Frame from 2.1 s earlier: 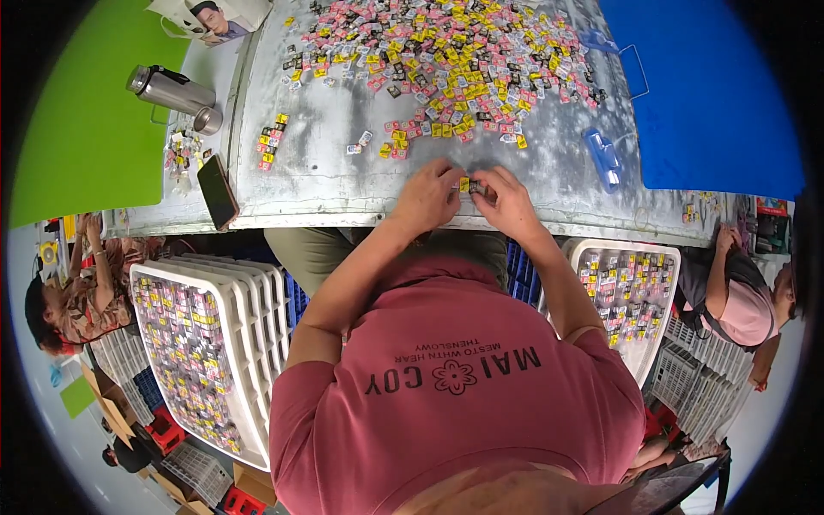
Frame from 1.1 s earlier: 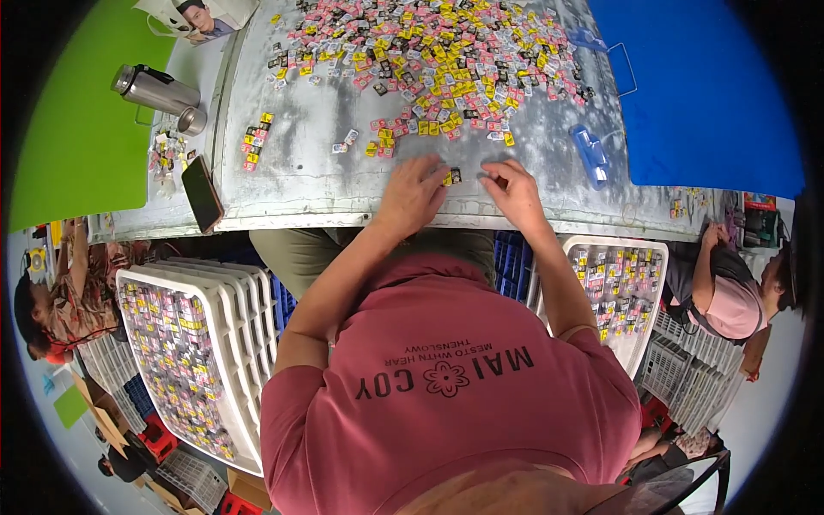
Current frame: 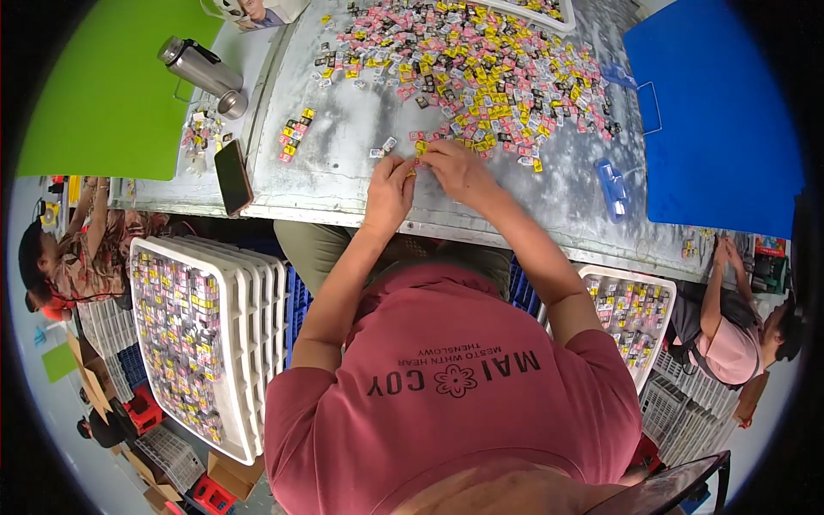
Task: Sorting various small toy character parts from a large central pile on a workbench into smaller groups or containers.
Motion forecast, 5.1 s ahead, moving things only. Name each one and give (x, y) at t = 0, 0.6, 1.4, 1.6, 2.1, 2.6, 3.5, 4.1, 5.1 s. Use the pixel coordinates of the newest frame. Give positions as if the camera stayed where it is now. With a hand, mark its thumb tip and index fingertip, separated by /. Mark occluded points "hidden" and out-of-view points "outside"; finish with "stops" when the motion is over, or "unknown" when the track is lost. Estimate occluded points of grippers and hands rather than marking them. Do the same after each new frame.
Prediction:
long row of yellow, pink, black and white tiles: (412, 169) (410, 170) (416, 156) (406, 155) (406, 154) (394, 163) (402, 160) (407, 156) (412, 157)
left hand: (409, 179)/(412, 162) (416, 177)/(412, 159) (421, 160)/(417, 145) (413, 156)/(408, 142) (411, 157)/(406, 143) (401, 164)/(397, 151) (407, 167)/(399, 153) (408, 164)/(398, 149) (411, 167)/(406, 151)
right hand: (431, 167)/(424, 157) (432, 172)/(425, 164) (429, 108)/(415, 100) (425, 120)/(412, 113) (431, 152)/(420, 140) (426, 154)/(417, 140) (426, 152)/(419, 145) (458, 111)/(454, 100) (430, 161)/(431, 151)

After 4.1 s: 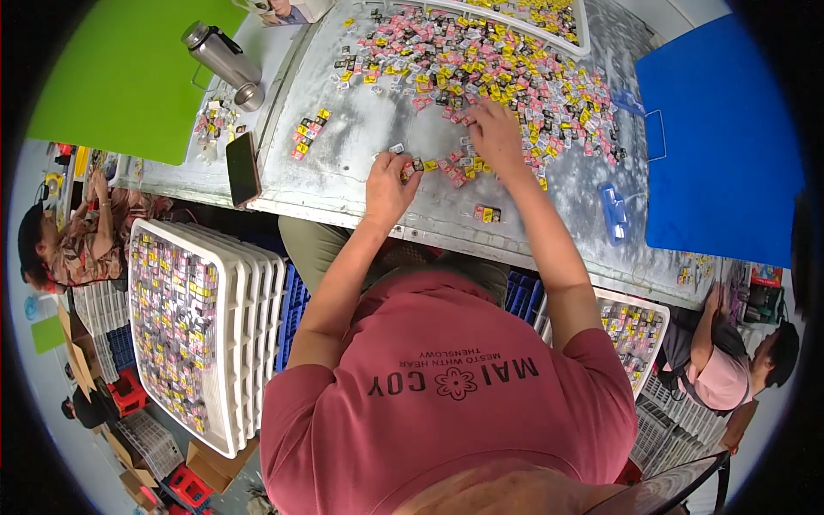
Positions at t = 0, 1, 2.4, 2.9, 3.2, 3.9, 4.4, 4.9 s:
long row of yellow, pink, black and white tiles: (417, 166) (423, 167) (428, 161) (426, 162) (430, 162) stops
right hand: (472, 127)/(468, 115) (440, 172)/(442, 163) (457, 111)/(454, 102) (458, 143)/(450, 129) (458, 164)/(444, 146) (451, 142)/(449, 130) (477, 157)/(474, 146) (464, 162)/(456, 146)

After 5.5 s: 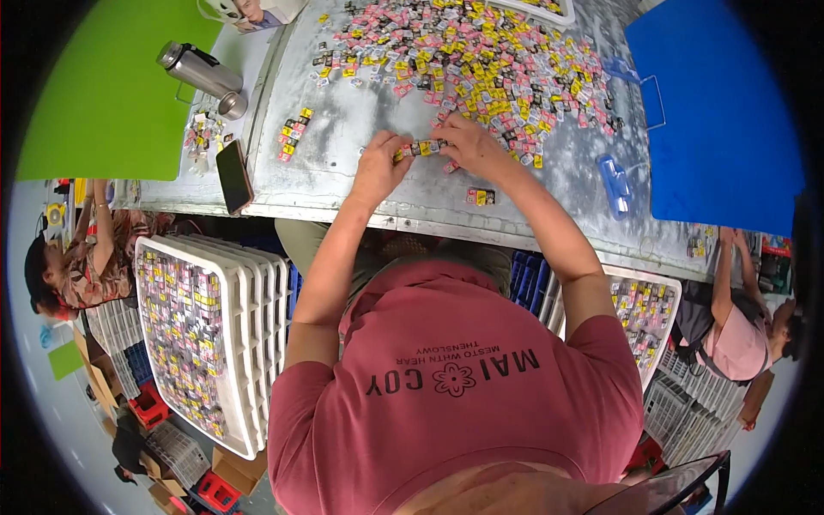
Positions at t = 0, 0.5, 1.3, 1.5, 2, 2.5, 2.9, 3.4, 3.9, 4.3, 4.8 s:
long row of yellow, pink, black and white tiles: (421, 148) (479, 213) (481, 207) (479, 206) (478, 205) (478, 205) (475, 203) (497, 211) stops
left hand: (409, 158)/(409, 141) (460, 217)/(465, 201) (454, 209)/(458, 198) (448, 210)/(457, 201) (447, 215)/(459, 198) (458, 240)/(473, 206) (449, 227)/(454, 183) (480, 228)/(496, 194) (476, 231)/(496, 198) (479, 231)/(495, 198) (476, 223)/(490, 195)
right hand: (444, 153)/(435, 136) (497, 219)/(492, 203) (501, 219)/(500, 206) (502, 218)/(504, 211) (493, 232)/(496, 208) (481, 248)/(484, 209) (491, 235)/(497, 195) (607, 189)/(615, 184) (614, 189)/(618, 188) stops

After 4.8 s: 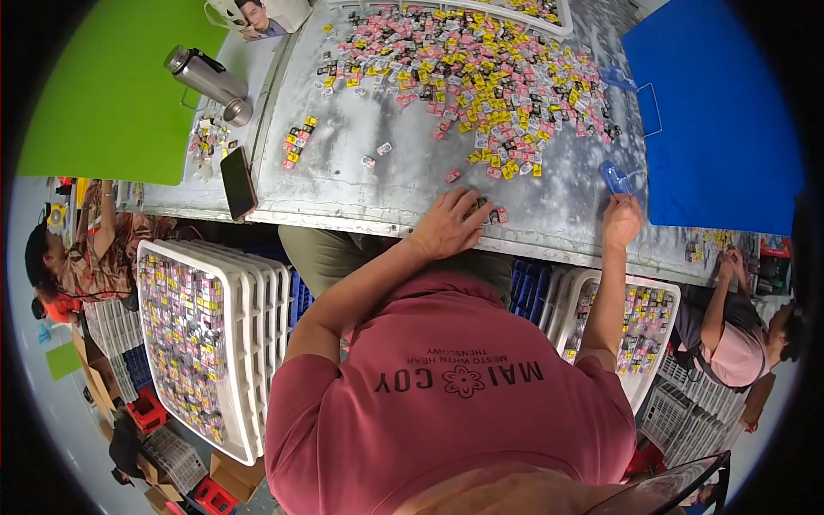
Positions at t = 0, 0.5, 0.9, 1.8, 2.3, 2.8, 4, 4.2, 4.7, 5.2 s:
short strip of pink, yellow and black tiles: (482, 203) (407, 155) (304, 131) (298, 135) stops
long row of yellow, pink, black and white tiles: (493, 215) (419, 156) (308, 127) (304, 132) stops
left hand: (477, 231)/(491, 203) (410, 177)/(410, 146) (308, 143)/(297, 123) (321, 144)/(312, 115) (452, 176)/(457, 142) (457, 161)/(464, 131) (460, 154)/(474, 136) (460, 159)/(473, 138) (456, 165)/(464, 141) (452, 169)/(461, 148)
right hand: (615, 196)/(617, 195) (585, 195)/(589, 199) (487, 240)/(490, 236) (463, 247)/(467, 231) (479, 174)/(478, 143) (482, 146)/(480, 119) (490, 149)/(484, 136) (488, 154)/(481, 136) (480, 155)/(477, 138) (470, 150)/(468, 132)

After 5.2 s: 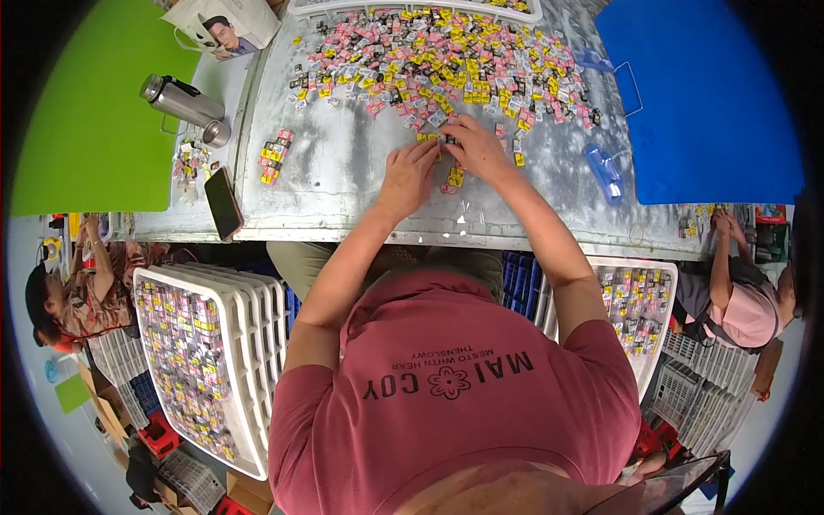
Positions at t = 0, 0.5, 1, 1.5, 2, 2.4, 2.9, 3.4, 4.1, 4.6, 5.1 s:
short strip of white, black and pink tiles: (447, 139) (451, 182) (450, 210) stops
long row of white, pink, yellow and black tiles: hidden hidden hidden hidden hidden (406, 155) (411, 154) (414, 157) (381, 161) stops
left hand: (431, 169)/(438, 147) (432, 235)/(433, 200) (433, 237)/(438, 206) (426, 225)/(432, 198) (392, 170)/(396, 154) (403, 166)/(400, 148) (408, 163)/(407, 142) (420, 166)/(415, 145) (390, 165)/(385, 151) stops
right hand: (447, 147)/(444, 130) (454, 189)/(451, 172) (457, 221)/(452, 202) (464, 206)/(458, 198) (454, 184)/(443, 176) (444, 169)/(443, 151) (429, 163)/(427, 153) (444, 169)/(445, 154) (397, 131)/(390, 119) (401, 148)/(401, 142) (421, 152)/(419, 135)

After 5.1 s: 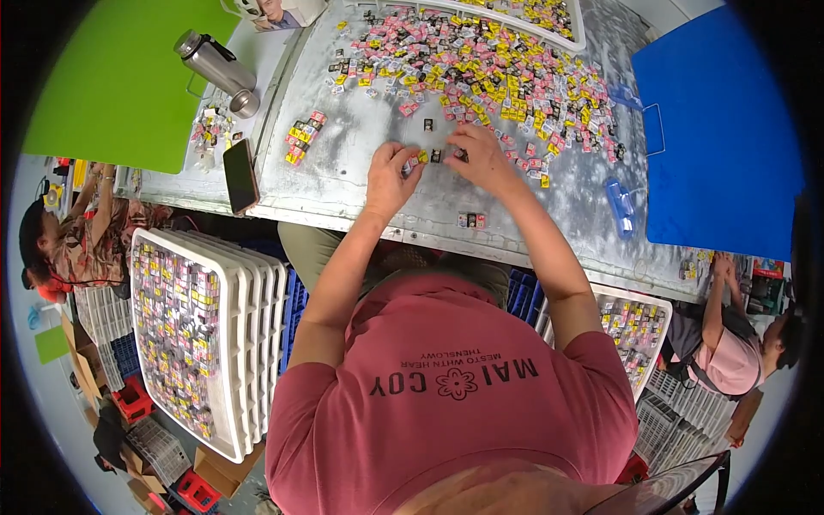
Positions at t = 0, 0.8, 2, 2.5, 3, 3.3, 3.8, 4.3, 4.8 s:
long row of white, pink, yellow and black tiles: (415, 161) (423, 158) (430, 157) (431, 157) (429, 157) (432, 157) (429, 157) (433, 157) (436, 155)
small black tile: (427, 125) (427, 125) (427, 125) (427, 125) (427, 125) (427, 125) (454, 143) (455, 156) (455, 154)
right hand: (450, 158)/(451, 141) (455, 161)/(455, 153) (465, 167)/(462, 149) (478, 160)/(477, 147) (482, 158)/(480, 146) (452, 122)/(450, 111) (458, 145)/(452, 136) (481, 154)/(476, 138) (470, 161)/(472, 149)

